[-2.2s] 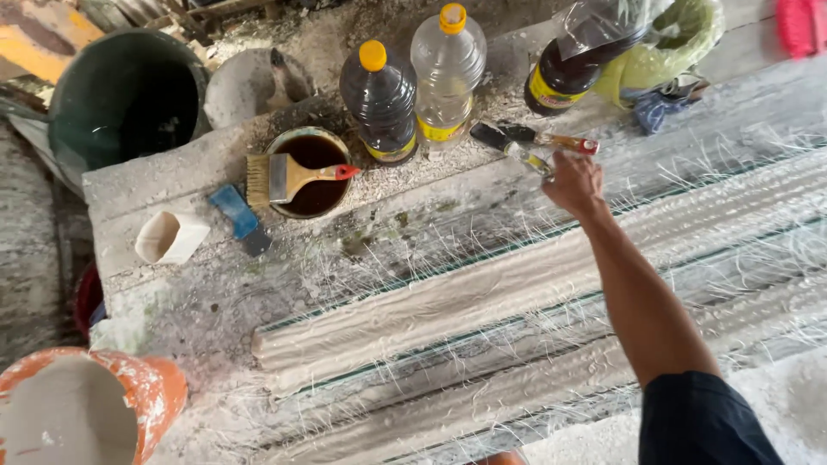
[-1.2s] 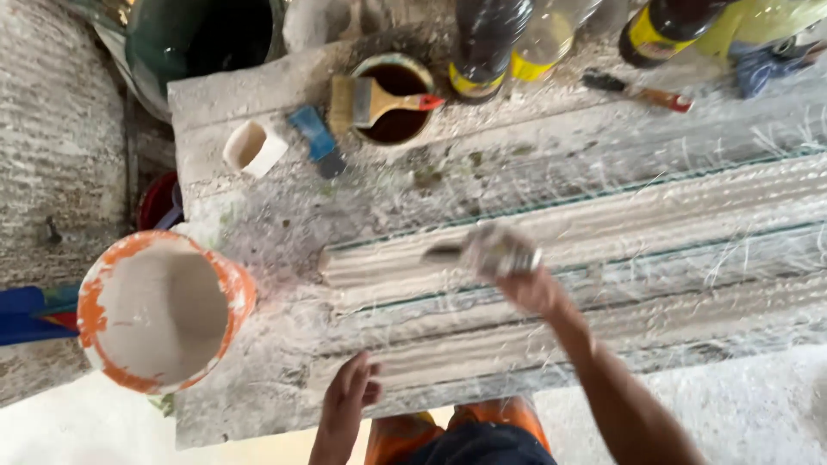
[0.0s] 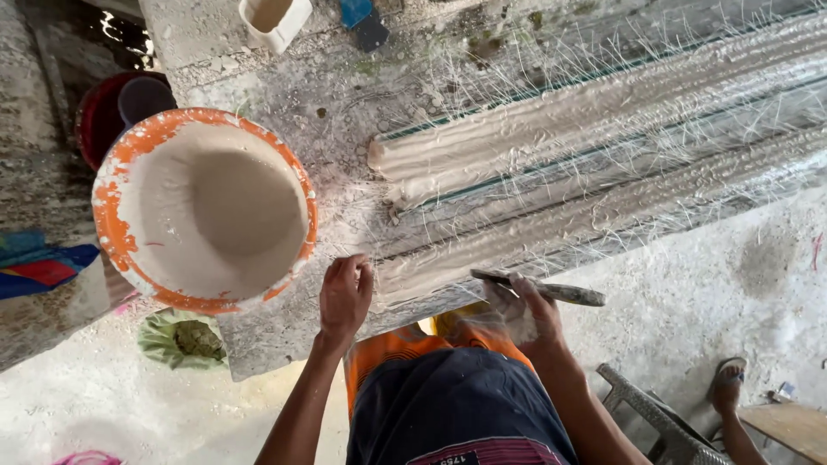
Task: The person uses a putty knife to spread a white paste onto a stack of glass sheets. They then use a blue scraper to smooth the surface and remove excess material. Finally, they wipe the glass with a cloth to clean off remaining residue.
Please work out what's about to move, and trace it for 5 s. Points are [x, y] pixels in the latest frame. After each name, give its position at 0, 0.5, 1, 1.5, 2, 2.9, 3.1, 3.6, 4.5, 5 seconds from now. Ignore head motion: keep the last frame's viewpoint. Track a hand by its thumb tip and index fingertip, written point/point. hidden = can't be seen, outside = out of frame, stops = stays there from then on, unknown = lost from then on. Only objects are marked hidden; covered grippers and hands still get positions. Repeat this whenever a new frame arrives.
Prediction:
plaster-coated putty knife with dark blade and grey-yellow handle: [535, 288] [518, 298] [462, 306] [429, 306] [549, 321] [488, 297] [488, 298] [496, 299] [721, 221] outside
left hand: [368, 269]/[365, 259] [362, 294]/[358, 282] [381, 319]/[366, 300] [384, 311]/[381, 293] [404, 326]/[411, 304] [429, 297]/[445, 258] [434, 289]/[447, 254] [444, 283]/[456, 252] [629, 220]/[653, 191] [775, 171]/[806, 139]
right hand: [521, 282]/[510, 278] [500, 290]/[490, 287] [443, 301]/[434, 299] [408, 306]/[407, 301] [531, 301]/[530, 304] [471, 285]/[467, 282] [472, 286]/[467, 283] [480, 286]/[480, 286] [717, 204]/[718, 205] outside

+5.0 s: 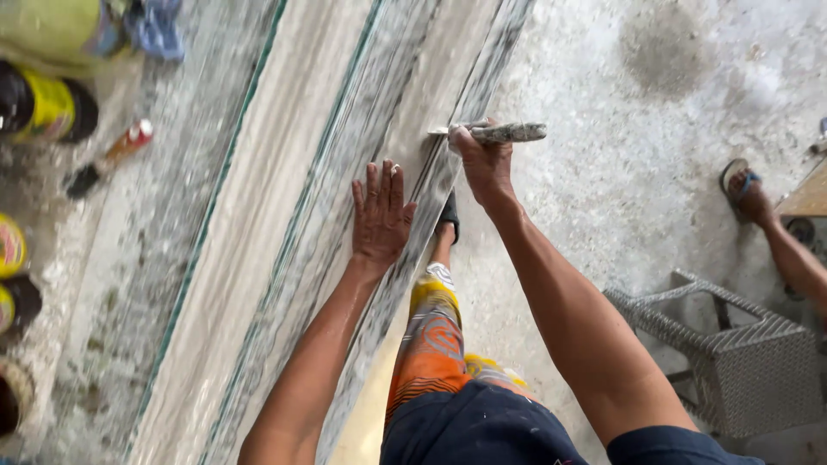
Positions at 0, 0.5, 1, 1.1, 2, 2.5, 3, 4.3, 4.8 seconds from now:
plaster-coated putty knife with dark blade and grey-yellow handle: [487, 133] outside outside outside outside outside outside outside outside
left hand: [414, 205]/[396, 168] [487, 57]/[469, 8] outside outside outside outside outside outside outside
right hand: [457, 130]/[461, 131] outside outside outside outside outside outside outside outside

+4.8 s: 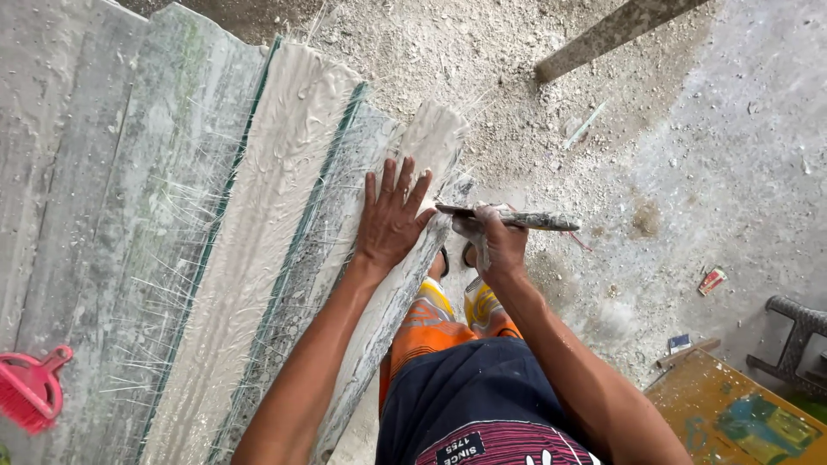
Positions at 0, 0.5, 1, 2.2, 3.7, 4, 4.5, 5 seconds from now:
plaster-coated putty knife with dark blade and grey-yellow handle: [507, 218] [501, 214] [469, 222] [624, 57] [656, 57] [648, 58] [548, 69] [497, 86]
left hand: [433, 215]/[424, 172] [421, 223]/[409, 185] [413, 251]/[381, 203] [466, 86]/[425, 40] [464, 18]/[415, 8] [470, 129]/[457, 66] [433, 109]/[394, 112] [413, 165]/[378, 170]
right hand: [481, 209]/[481, 210] [475, 214]/[476, 218] [441, 225]/[446, 218] [600, 50]/[594, 58] [628, 62]/[619, 66] [619, 62]/[610, 70] [524, 82]/[522, 87] [472, 91]/[467, 105]

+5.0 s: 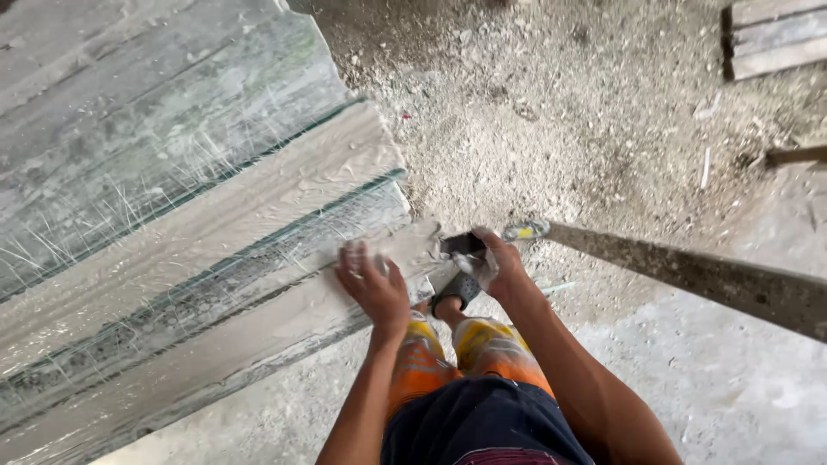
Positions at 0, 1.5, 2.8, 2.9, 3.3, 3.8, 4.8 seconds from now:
plaster-coated putty knife with dark blade and grey-yellow handle: [495, 238] [611, 171] [458, 79] [479, 93] [503, 123] [523, 136] [407, 98]
left hand: [395, 254]/[366, 241] [537, 200]/[514, 164] [372, 100]/[358, 112] [367, 103]/[343, 116] [329, 121]/[332, 101] [333, 101]/[330, 102] [267, 205]/[240, 189]
right hand: [475, 229]/[466, 234] [588, 160]/[579, 166] [438, 92]/[439, 85] [459, 105]/[459, 102] [484, 131]/[479, 127] [500, 146]/[499, 141] [383, 94]/[390, 111]

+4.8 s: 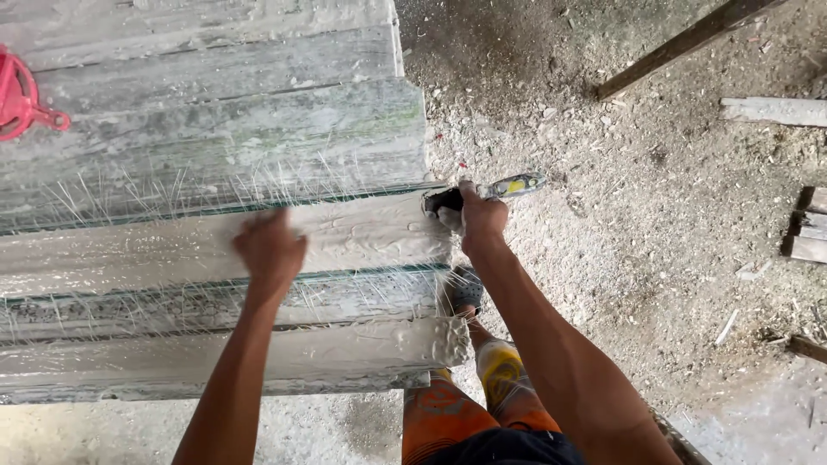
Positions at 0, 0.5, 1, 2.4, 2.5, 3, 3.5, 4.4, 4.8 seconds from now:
plaster-coated putty knife with dark blade and grey-yellow handle: [483, 192] [535, 204] [586, 264] [444, 145] [436, 144] [401, 164] [258, 173] [19, 192] outside
left hand: [310, 238]/[291, 213] [419, 228]/[403, 194] [471, 187]/[459, 165] [426, 222]/[413, 194] [413, 225]/[396, 197] [387, 252]/[365, 231] [385, 243]/[354, 206] [138, 265]/[117, 228] [22, 270]/[5, 229]
right hand: [463, 181]/[462, 196] [526, 188]/[510, 196] [586, 242]/[561, 247] [440, 170]/[436, 172] [438, 172]/[444, 173] [407, 193]/[426, 191] [261, 202]/[270, 194] [30, 220]/[41, 208] outside

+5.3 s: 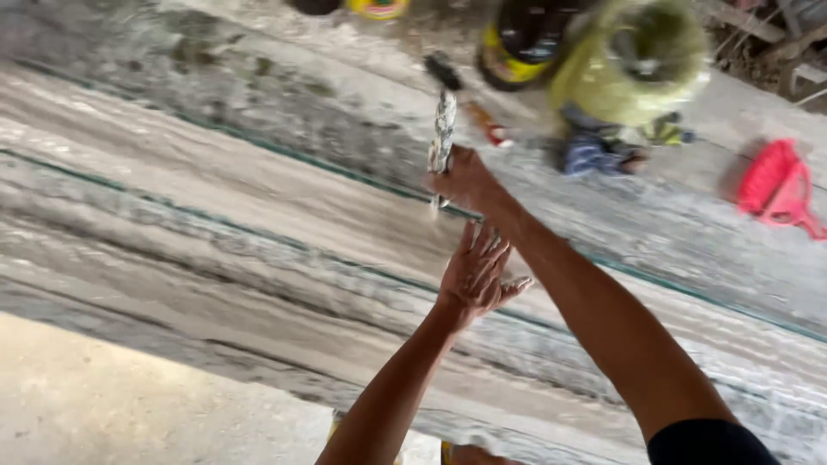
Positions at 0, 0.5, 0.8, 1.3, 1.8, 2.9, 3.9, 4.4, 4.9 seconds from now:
plaster-coated putty knife with dark blade and grey-yellow handle: [442, 150] [241, 76] [125, 34] outside [76, 193] [42, 175] [100, 320] [99, 212] [124, 224]
left hand: [528, 281]/[510, 228] [311, 211]/[303, 162] [186, 169]/[190, 118] outside outside outside [145, 210]/[177, 202] outside/[2, 109] [68, 178]/[112, 144]
right hand: [428, 180]/[440, 175] [227, 103]/[246, 99] [111, 68]/[134, 65] outside [59, 172]/[79, 179] [21, 147]/[41, 154] [100, 281]/[108, 286] [79, 181]/[102, 188] [119, 190]/[124, 201]

